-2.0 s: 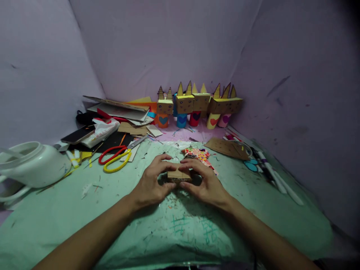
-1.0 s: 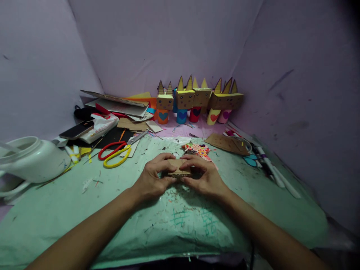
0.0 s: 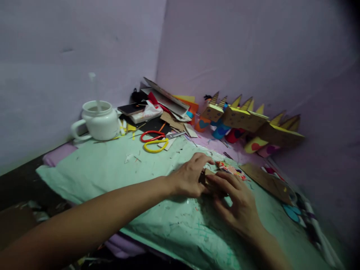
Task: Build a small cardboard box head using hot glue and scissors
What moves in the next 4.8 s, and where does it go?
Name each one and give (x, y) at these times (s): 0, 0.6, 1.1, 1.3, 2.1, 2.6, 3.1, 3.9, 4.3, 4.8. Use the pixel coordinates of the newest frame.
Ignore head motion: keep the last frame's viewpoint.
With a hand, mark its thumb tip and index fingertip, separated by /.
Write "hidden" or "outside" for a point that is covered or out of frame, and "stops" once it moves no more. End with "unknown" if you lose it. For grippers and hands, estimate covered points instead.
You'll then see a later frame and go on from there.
left hand: (208, 191)/(215, 167) (207, 193)/(211, 176) (208, 191)/(208, 179) (209, 192)/(209, 179) (207, 188)/(208, 175) (208, 187)/(209, 175) (206, 186)/(210, 182) (209, 187)/(207, 188) (213, 189)/(210, 188) (209, 187)/(208, 185)
right hand: (217, 193)/(208, 178) (216, 193)/(204, 178) (217, 194)/(206, 181) (218, 192)/(212, 185) (215, 192)/(215, 172) (217, 192)/(217, 178) (217, 193)/(218, 187) (216, 192)/(217, 186) (215, 193)/(216, 186) (216, 193)/(219, 187)

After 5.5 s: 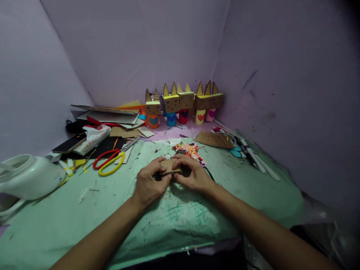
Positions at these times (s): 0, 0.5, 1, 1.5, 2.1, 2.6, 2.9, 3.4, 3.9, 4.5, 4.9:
small brown cardboard box: (169, 167) (169, 167) (170, 168) (169, 167) (169, 167) (169, 167) (169, 167) (168, 167) (169, 167) (168, 164) (165, 156)
left hand: (169, 175)/(168, 172) (169, 176)/(167, 173) (169, 176)/(166, 173) (168, 175)/(166, 174) (169, 175)/(168, 175) (167, 177)/(168, 175) (167, 177)/(170, 175) (167, 177)/(169, 174) (167, 177)/(168, 174) (166, 174)/(165, 170) (164, 152)/(161, 150)
right hand: (174, 176)/(173, 171) (174, 176)/(173, 171) (173, 179)/(173, 170) (176, 175)/(174, 171) (176, 175)/(173, 172) (177, 175)/(174, 172) (176, 176)/(174, 172) (176, 176)/(173, 172) (176, 175)/(174, 172) (174, 172)/(173, 165) (168, 151)/(171, 148)

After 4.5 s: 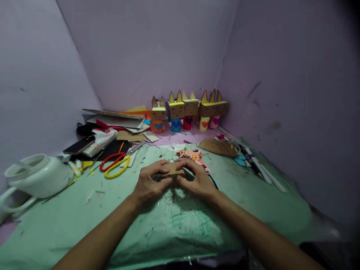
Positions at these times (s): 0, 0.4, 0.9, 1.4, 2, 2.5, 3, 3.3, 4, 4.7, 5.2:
small brown cardboard box: (173, 170) (170, 161) (169, 167) (170, 168) (171, 166) (171, 165) (171, 165) (172, 166) (172, 165) (177, 164) (169, 164)
left hand: (171, 180)/(169, 175) (170, 157)/(167, 155) (166, 166)/(168, 161) (167, 164)/(167, 162) (169, 163)/(169, 158) (170, 163)/(170, 158) (169, 163)/(170, 159) (170, 164)/(171, 160) (171, 163)/(170, 157) (173, 167)/(174, 153) (172, 167)/(163, 156)
right hand: (179, 178)/(177, 171) (174, 157)/(176, 154) (172, 166)/(171, 160) (171, 165)/(172, 160) (172, 163)/(173, 158) (172, 162)/(172, 157) (173, 162)/(172, 157) (173, 163)/(173, 157) (177, 163)/(175, 157) (187, 161)/(184, 155) (177, 163)/(174, 152)

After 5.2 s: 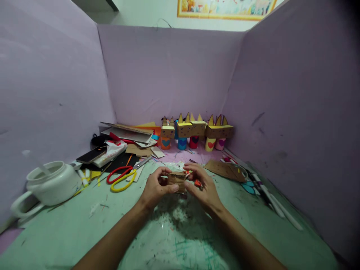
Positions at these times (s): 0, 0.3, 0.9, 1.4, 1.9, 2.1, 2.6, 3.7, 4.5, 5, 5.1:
left hand: (179, 186)/(171, 173) (180, 187)/(172, 177) (179, 186)/(174, 175) (179, 186)/(175, 176) (178, 179)/(177, 177) (178, 179)/(176, 176) (178, 181)/(178, 175) (181, 196)/(181, 180) (168, 194)/(173, 191) (171, 195)/(173, 197) (171, 195)/(173, 198)
right hand: (185, 183)/(183, 171) (183, 186)/(180, 178) (181, 185)/(182, 168) (178, 186)/(181, 168) (176, 190)/(180, 166) (175, 192)/(179, 166) (174, 193)/(181, 164) (171, 200)/(177, 173) (185, 196)/(183, 194) stops

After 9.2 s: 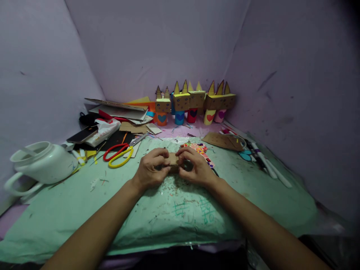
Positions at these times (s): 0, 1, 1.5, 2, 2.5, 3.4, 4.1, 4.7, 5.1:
small brown cardboard box: (173, 162) (173, 162) (173, 162) (182, 155) (169, 156) (175, 163) (174, 163) (162, 154) (160, 153)
colorful patterned hot glue gun: (197, 150) (197, 150) (197, 150) (197, 150) (197, 150) (197, 150) (197, 150) (194, 150) (200, 139)
left hand: (168, 166)/(168, 169) (168, 166)/(167, 169) (167, 166)/(167, 169) (156, 150)/(159, 148) (171, 166)/(175, 153) (176, 164)/(176, 153) (170, 166)/(171, 151) (159, 154)/(155, 146) (158, 154)/(153, 145)
right hand: (182, 169)/(182, 167) (182, 168)/(178, 165) (182, 169)/(178, 164) (185, 166)/(188, 151) (179, 162)/(173, 151) (177, 159)/(176, 152) (180, 160)/(180, 145) (193, 156)/(202, 162) (193, 154)/(192, 155)

